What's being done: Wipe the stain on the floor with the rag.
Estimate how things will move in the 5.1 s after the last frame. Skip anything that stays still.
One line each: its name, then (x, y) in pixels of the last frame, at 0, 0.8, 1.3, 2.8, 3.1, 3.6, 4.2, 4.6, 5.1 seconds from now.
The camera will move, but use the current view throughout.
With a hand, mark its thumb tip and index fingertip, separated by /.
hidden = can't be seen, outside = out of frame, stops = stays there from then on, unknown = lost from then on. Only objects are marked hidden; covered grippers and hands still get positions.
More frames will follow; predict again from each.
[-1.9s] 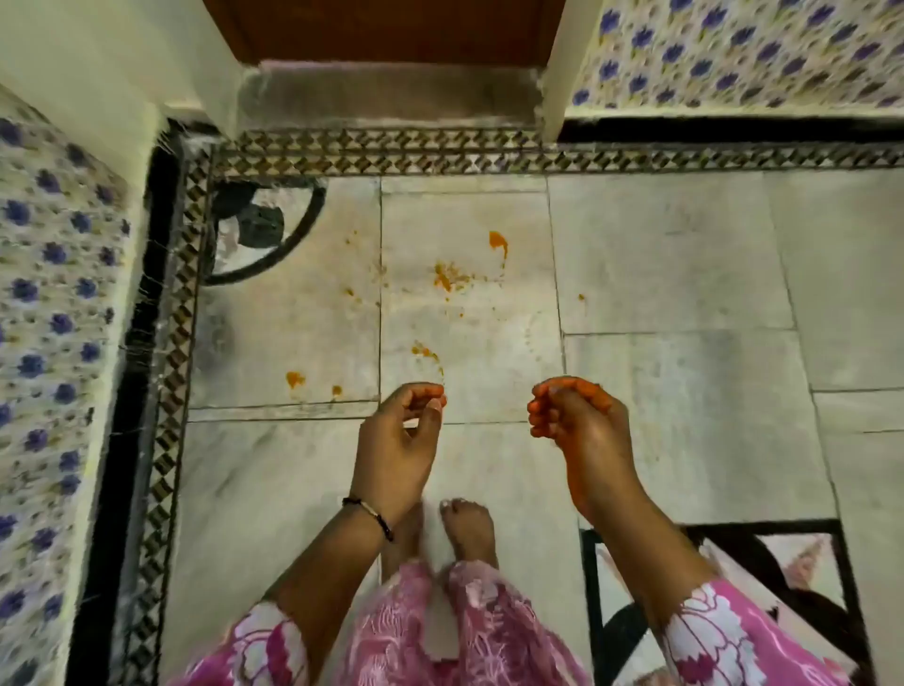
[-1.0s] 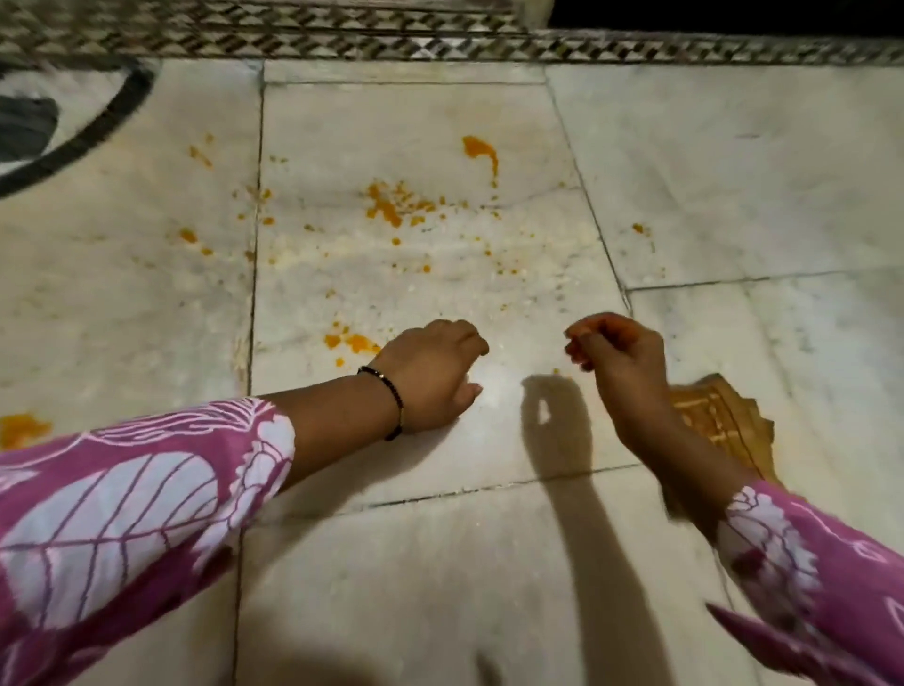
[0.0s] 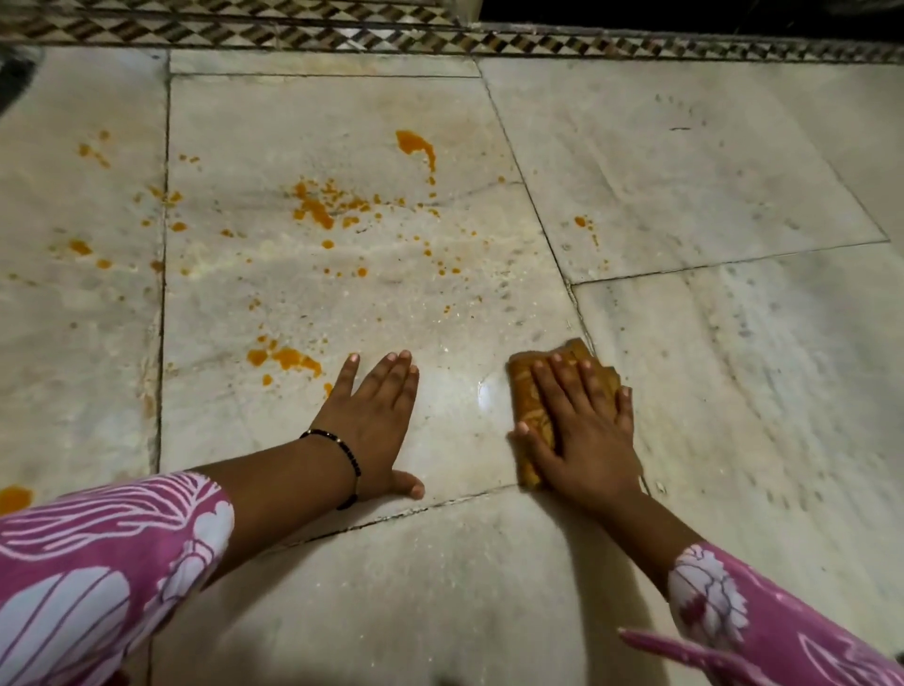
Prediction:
mustard-brown folded rag: (568, 416) (565, 448) (571, 460) (474, 380) (530, 416) (554, 432) (636, 370) (547, 373) (516, 350)
left hand: (431, 481)/(413, 358) (425, 480)/(410, 364) (426, 479)/(412, 364) (405, 489)/(404, 377) (404, 488)/(404, 378) (424, 477)/(416, 377) (448, 481)/(438, 373) (433, 460)/(428, 354) (426, 455)/(419, 349)
right hand: (523, 424)/(539, 361) (532, 474)/(529, 411) (537, 483)/(531, 424) (430, 388)/(422, 339) (500, 433)/(485, 377) (518, 468)/(500, 405) (597, 380)/(597, 324) (516, 402)/(498, 342) (482, 360)/(473, 304)

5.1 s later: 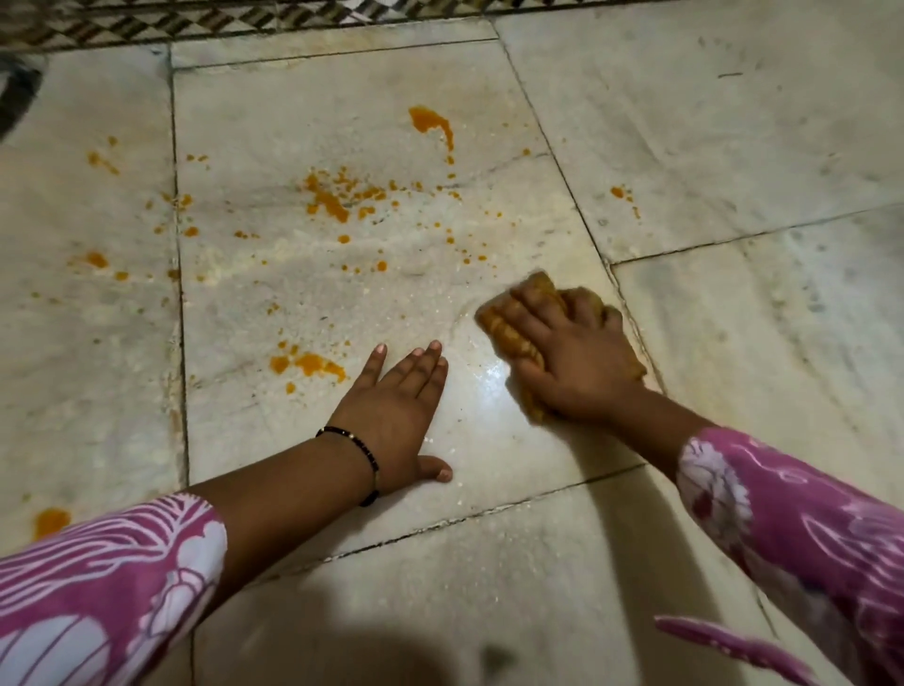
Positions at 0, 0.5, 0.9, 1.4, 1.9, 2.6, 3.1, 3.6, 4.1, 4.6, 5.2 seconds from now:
mustard-brown folded rag: (555, 347) (476, 490) (505, 490) (460, 507) (446, 486) (467, 402) (439, 384) (409, 360) (376, 365) (420, 364) (416, 396)
left hand: (459, 461)/(447, 346) (223, 599)/(191, 489) (271, 626)/(233, 539) (328, 552)/(282, 454) (351, 551)/(294, 454) (345, 554)/(293, 461) (344, 550)/(284, 459) (344, 549)/(255, 457) (347, 551)/(249, 460) (343, 551)/(252, 461) (335, 551)/(252, 464)
right hand: (515, 355)/(502, 294) (430, 545)/(398, 465) (499, 545)/(432, 496) (434, 545)/(400, 460) (407, 511)/(395, 432) (428, 397)/(432, 335) (398, 377)/(397, 320) (365, 352)/(365, 301) (331, 365)/(320, 311) (374, 371)/(383, 305) (363, 391)/(391, 328)

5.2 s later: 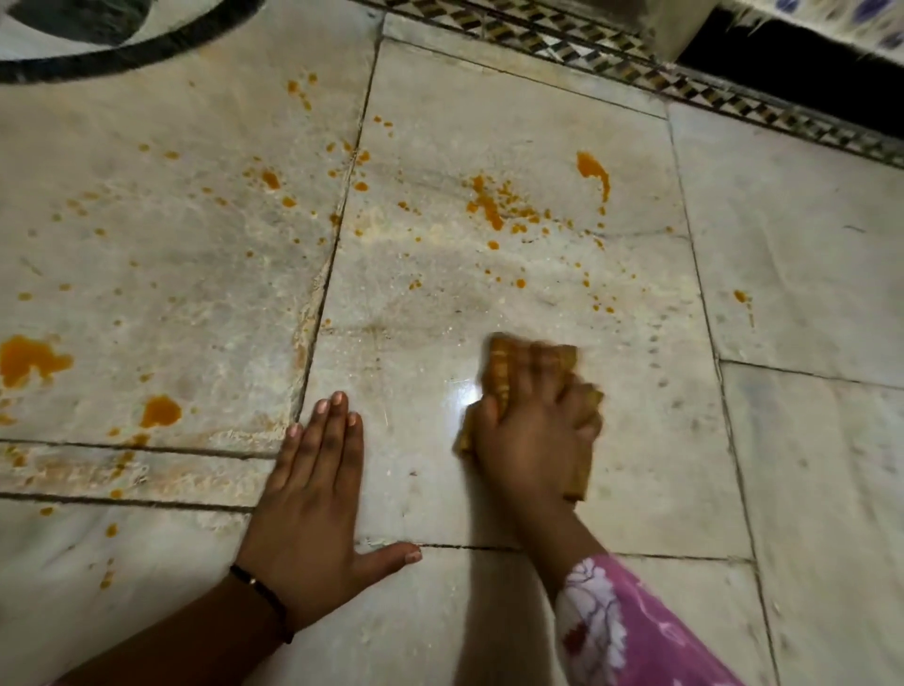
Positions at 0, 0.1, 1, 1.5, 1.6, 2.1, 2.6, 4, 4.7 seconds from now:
mustard-brown folded rag: (530, 416) (496, 454) (276, 492) (197, 494) (276, 470) (271, 377) (224, 398) (253, 545) (172, 480)
left hand: (422, 537)/(354, 421) (420, 534)/(358, 421) outside outside outside outside outside outside (20, 549)/outside
right hand: (486, 393)/(521, 343) (442, 464)/(455, 388) (223, 547)/(199, 475) (127, 550)/(94, 477) (214, 518)/(187, 437) (203, 406)/(195, 328) (154, 432)/(133, 359) (166, 611)/(151, 525) (75, 538)/(54, 476)

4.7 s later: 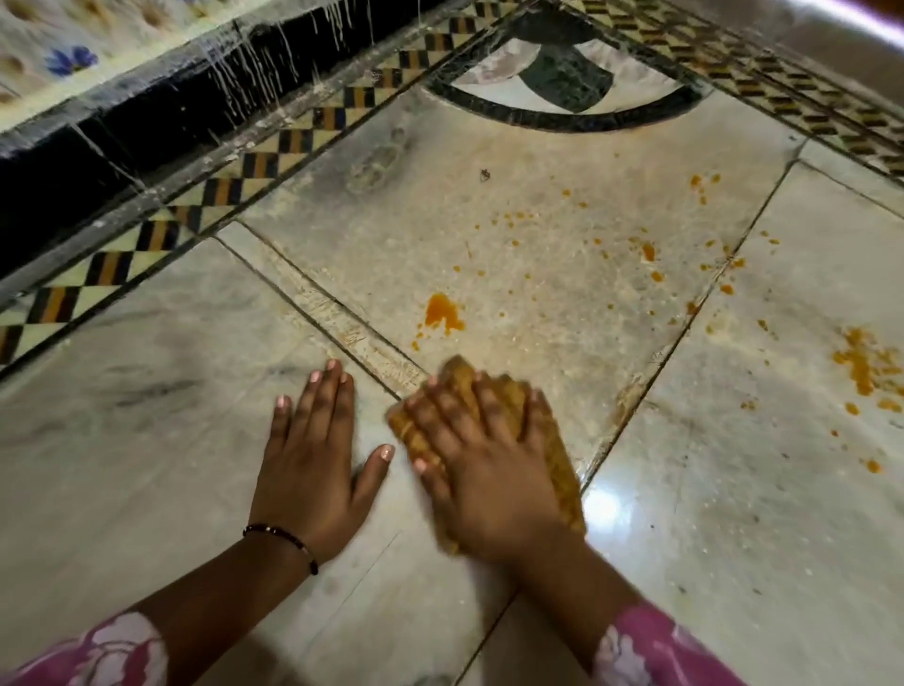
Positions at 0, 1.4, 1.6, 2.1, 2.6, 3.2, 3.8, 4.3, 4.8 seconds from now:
mustard-brown folded rag: (487, 455) (546, 330) (563, 434) (599, 439) (620, 430) (595, 481) (591, 449) (485, 397) (444, 402)
left hand: (384, 441)/(347, 376) (393, 479)/(337, 371) (393, 477)/(344, 371) (394, 478)/(342, 374) (393, 476)/(339, 379) (392, 475)/(338, 379) (390, 474)/(339, 377) (377, 451)/(343, 372) (360, 431)/(321, 363)
right hand: (419, 457)/(417, 402) (491, 329)/(490, 281) (496, 445)/(492, 382) (531, 449)/(532, 382) (555, 418)/(565, 355) (524, 487)/(523, 417) (523, 451)/(522, 386) (426, 410)/(418, 350) (371, 403)/(362, 356)

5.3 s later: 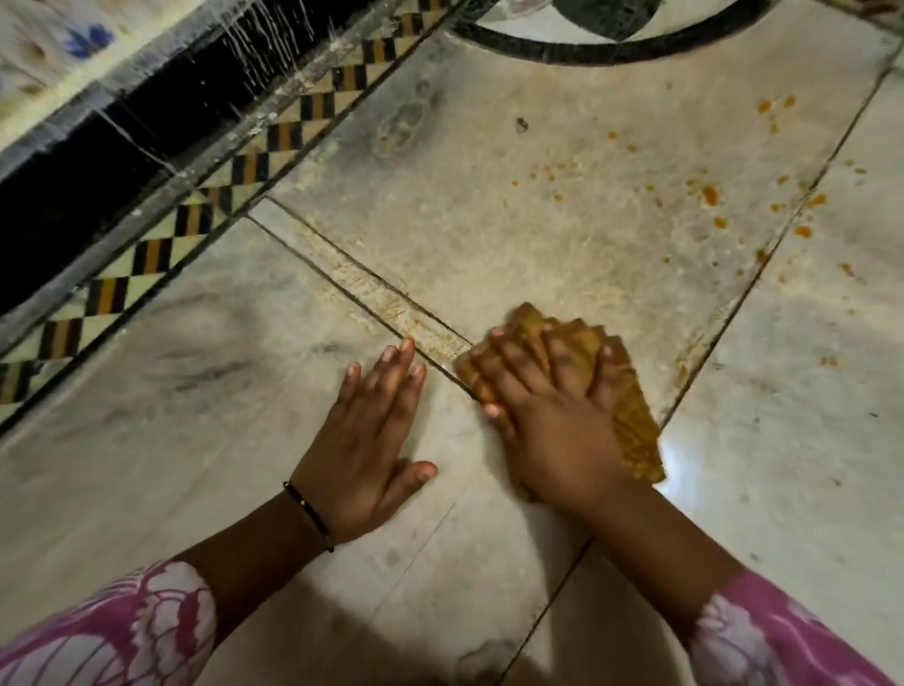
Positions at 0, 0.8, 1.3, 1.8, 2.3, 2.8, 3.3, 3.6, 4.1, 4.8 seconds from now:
mustard-brown folded rag: (559, 399) (784, 365) (790, 379) (749, 346) (786, 359) outside outside outside outside outside
left hand: (439, 447)/(419, 359) (548, 456)/(535, 376) (540, 452)/(534, 374) (541, 451)/(534, 374) (547, 451)/(532, 377) (553, 446)/(549, 380) (860, 423)/(757, 341) outside/(861, 346) outside outside/(903, 437)
right hand: (483, 394)/(474, 340) (712, 336)/(715, 287) (724, 339)/(727, 298) (688, 310)/(694, 269) (741, 358)/(703, 304) outside/(902, 539) (871, 443)/(844, 369) (869, 548)/(823, 473) outside outside

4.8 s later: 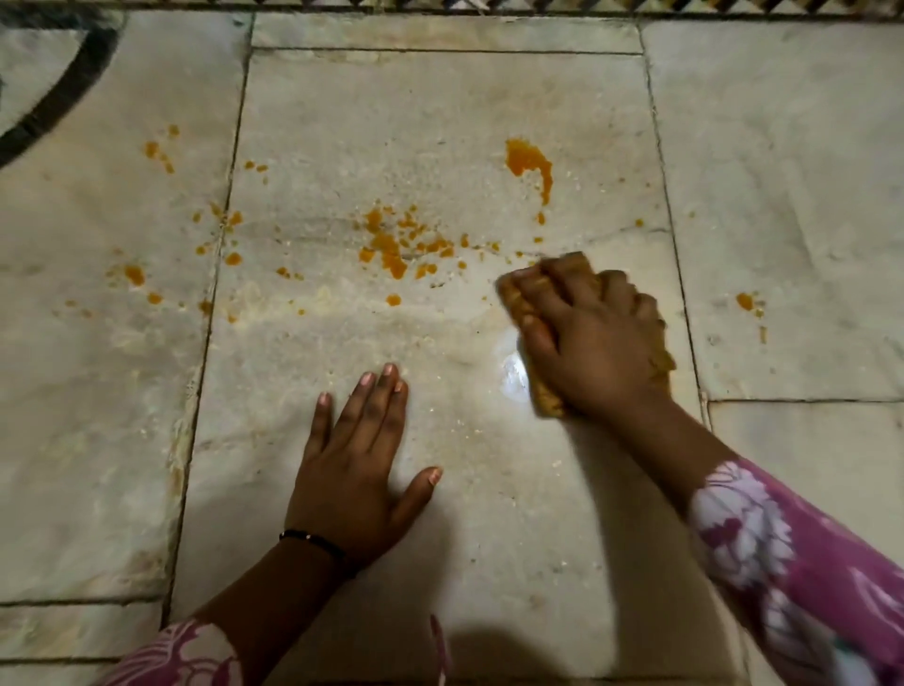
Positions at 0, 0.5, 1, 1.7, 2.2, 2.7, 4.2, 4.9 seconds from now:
mustard-brown folded rag: (585, 337) (610, 369) (645, 405) (659, 347) (658, 406) (754, 463) (682, 406) (729, 428)
left hand: (431, 462)/(401, 385) (431, 464)/(401, 384) (429, 462)/(400, 384) (430, 460)/(399, 382) (431, 462)/(399, 381) (551, 415)/(518, 331) stops
right hand: (527, 321)/(523, 279) (552, 342)/(546, 296) (589, 396)/(568, 342) (601, 311)/(606, 268) (596, 373)/(604, 319) (699, 428)/(700, 374) (622, 393)/(623, 331) (672, 396)/(684, 335)

